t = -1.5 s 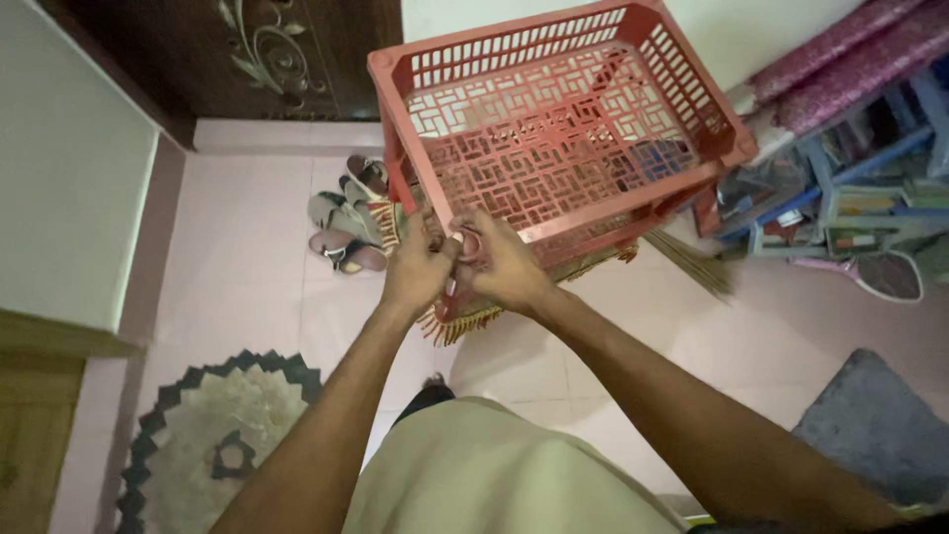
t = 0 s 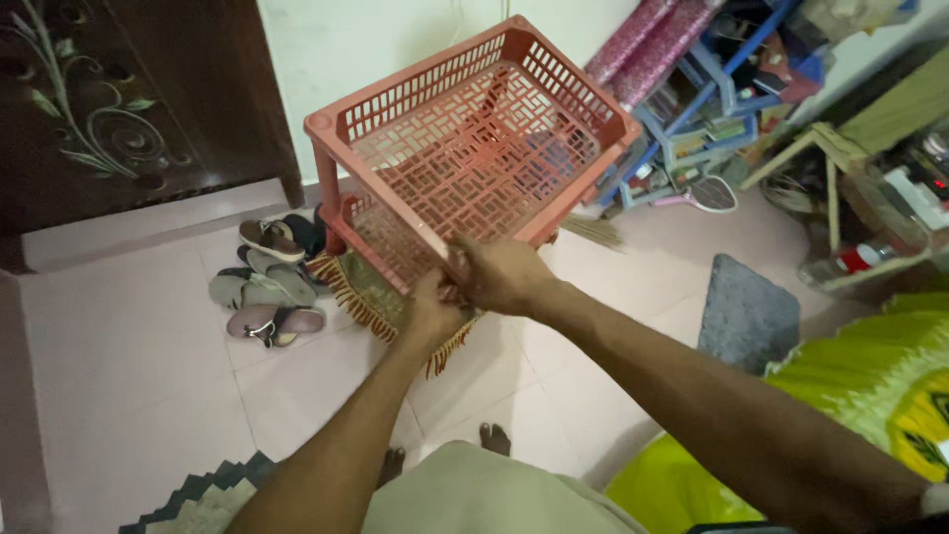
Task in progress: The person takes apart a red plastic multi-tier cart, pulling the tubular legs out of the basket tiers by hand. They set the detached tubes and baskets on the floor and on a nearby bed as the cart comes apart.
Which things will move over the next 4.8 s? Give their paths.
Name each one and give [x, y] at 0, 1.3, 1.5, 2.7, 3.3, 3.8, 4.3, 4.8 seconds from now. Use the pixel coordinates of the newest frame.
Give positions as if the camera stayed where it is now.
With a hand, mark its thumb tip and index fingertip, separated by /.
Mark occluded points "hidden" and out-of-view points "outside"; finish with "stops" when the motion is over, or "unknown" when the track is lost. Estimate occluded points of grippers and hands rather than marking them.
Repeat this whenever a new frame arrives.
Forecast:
red plastic lattice basket tray: [472, 151] [489, 146] [491, 148] [497, 153] [492, 154] stops
left hand: [483, 296]/[474, 271] [424, 263]/[443, 258] [446, 269]/[457, 275] [462, 269]/[472, 272] [472, 301]/[457, 286] [442, 272]/[463, 282] [425, 263]/[444, 270] [472, 341]/[435, 328]
right hand: [453, 269]/[456, 243] [456, 287]/[432, 276] [466, 284]/[443, 267] [469, 261]/[461, 272] [445, 257]/[442, 266] [456, 271]/[461, 282] [457, 262]/[462, 270] [504, 244]/[495, 261]

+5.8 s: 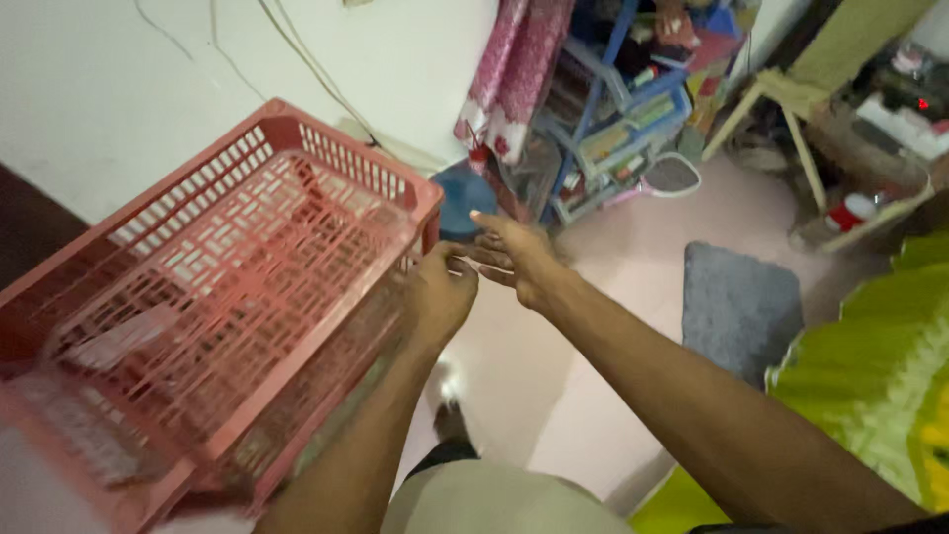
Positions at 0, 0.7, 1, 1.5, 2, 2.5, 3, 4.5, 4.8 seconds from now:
red plastic lattice basket tray: [215, 304] [232, 285] [233, 281] [220, 290] [223, 290] [212, 317] [223, 308] [241, 268] [238, 272]
left hand: [463, 263]/[460, 250] [421, 235]/[381, 205] [413, 238]/[376, 230] [410, 232]/[385, 239] [404, 209]/[377, 236] [331, 139]/[296, 150] [261, 137]/[220, 156] [244, 168]/[204, 190] [273, 253]/[227, 278]
right hand: [475, 218]/[484, 232] [413, 219]/[402, 234] [394, 233]/[381, 240] [385, 228]/[375, 244] [397, 220]/[384, 240] [344, 153]/[327, 162] [297, 179]/[257, 176] [258, 138]/[236, 123] [268, 234]/[250, 226]

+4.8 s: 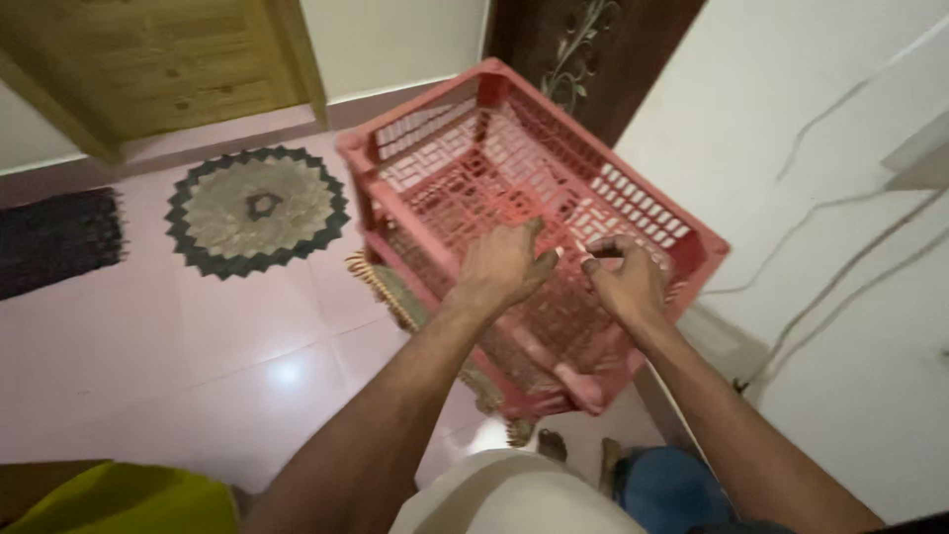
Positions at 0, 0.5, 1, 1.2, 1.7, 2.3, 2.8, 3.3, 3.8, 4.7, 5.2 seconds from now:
red plastic lattice basket tray: [519, 230] [519, 230] [519, 230] [519, 230] [519, 230] [523, 210] [510, 231] [515, 235] [514, 216] [539, 256] [513, 240]
left hand: [554, 257]/[537, 224] [464, 198]/[456, 184] [449, 128]/[449, 118] [457, 117]/[458, 113] [480, 125]/[494, 104] [495, 127]/[521, 109] [489, 164]/[512, 166] [492, 179]/[505, 182] [486, 175]/[513, 176] [490, 171]/[500, 172] [493, 124]/[484, 132]
right hand: [586, 260]/[595, 247] [489, 206]/[490, 204] [478, 154]/[481, 152] [482, 137]/[489, 127] [483, 144]/[506, 154] [495, 100]/[532, 119] [489, 140]/[511, 146] [489, 144]/[512, 153] [493, 122]/[533, 138] [498, 229]/[528, 246] [596, 226]/[621, 235]

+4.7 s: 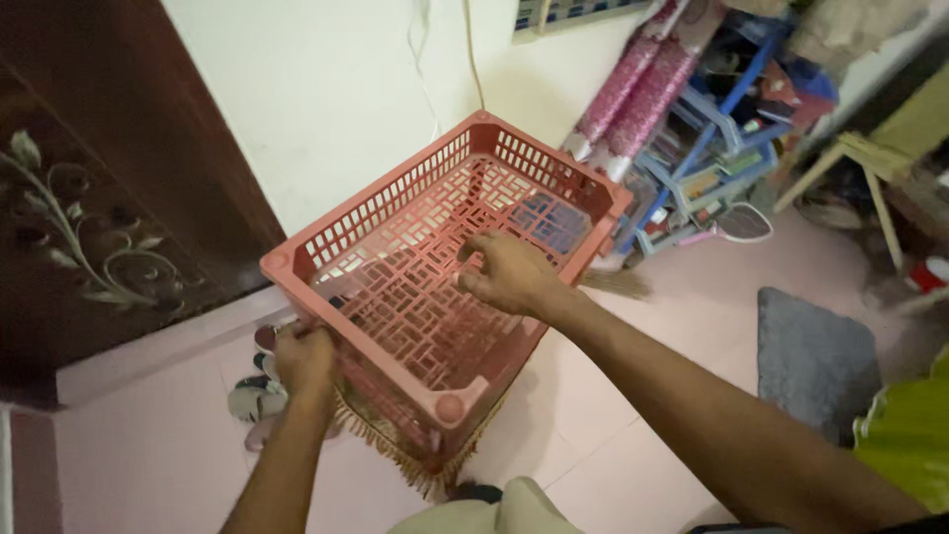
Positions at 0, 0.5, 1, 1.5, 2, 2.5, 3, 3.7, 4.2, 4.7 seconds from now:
red plastic lattice basket tray: [445, 267] [449, 283] [449, 261] [427, 260] [420, 270] [498, 416] outside outside outside outside
left hand: [321, 328]/[314, 321] [278, 312]/[273, 331] [288, 327]/[257, 354] [238, 349]/[202, 363] [240, 474]/[195, 495] outside outside outside outside outside
right hand: [462, 282]/[469, 260] [447, 203]/[448, 188] [448, 155]/[454, 104] [470, 153]/[457, 122] [410, 133]/[375, 100] [379, 238]/[319, 222] outside outside outside outside

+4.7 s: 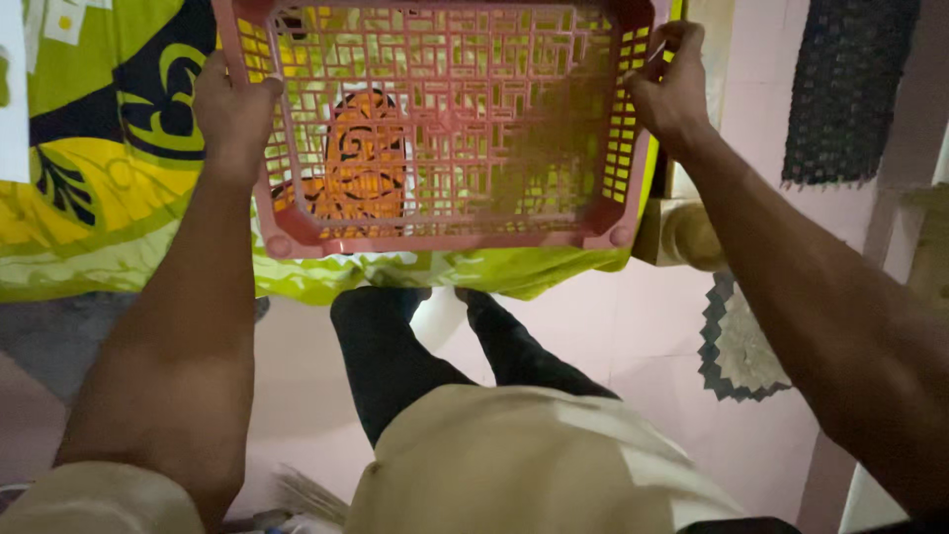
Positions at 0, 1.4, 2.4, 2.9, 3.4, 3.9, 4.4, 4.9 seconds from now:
red plastic lattice basket tray: [445, 119] [456, 98] hidden hidden hidden hidden hidden hidden
left hand: [277, 78]/[255, 58] [452, 81]/[436, 49] [660, 476]/[668, 448] outside outside outside outside outside
right hand: [630, 70]/[657, 16] [601, 135]/[623, 104] outside outside outside outside outside outside

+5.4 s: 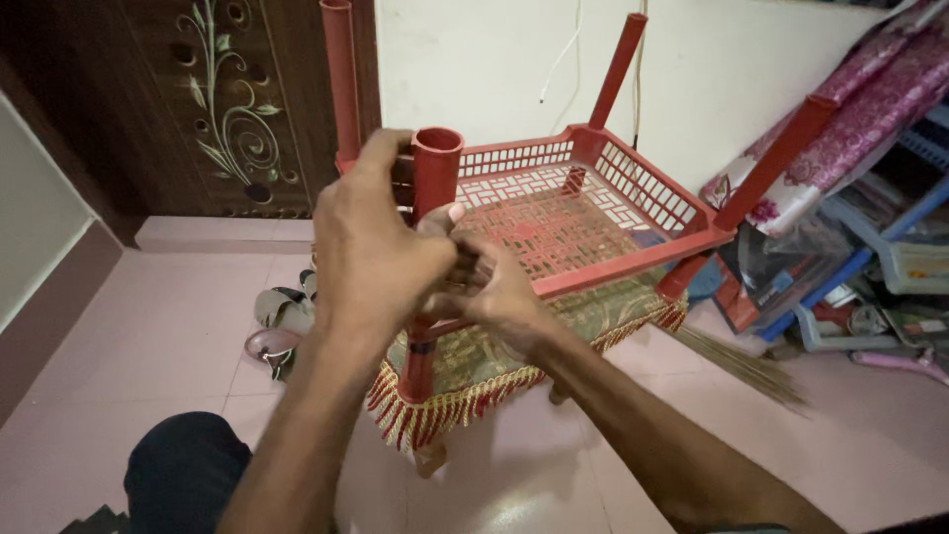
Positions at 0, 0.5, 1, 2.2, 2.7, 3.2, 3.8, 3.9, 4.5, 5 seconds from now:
red plastic tube leg: [432, 220] [438, 225] [441, 219] [449, 221] [444, 223] [443, 224] [450, 223] stops
left hand: [452, 211]/[421, 145] [448, 228]/[424, 155] [452, 231]/[423, 178] [449, 256]/[461, 186] [450, 237]/[445, 171] [457, 244]/[449, 200] [443, 258]/[437, 197] [442, 259]/[426, 188] [441, 263]/[441, 202] [453, 260]/[433, 194]

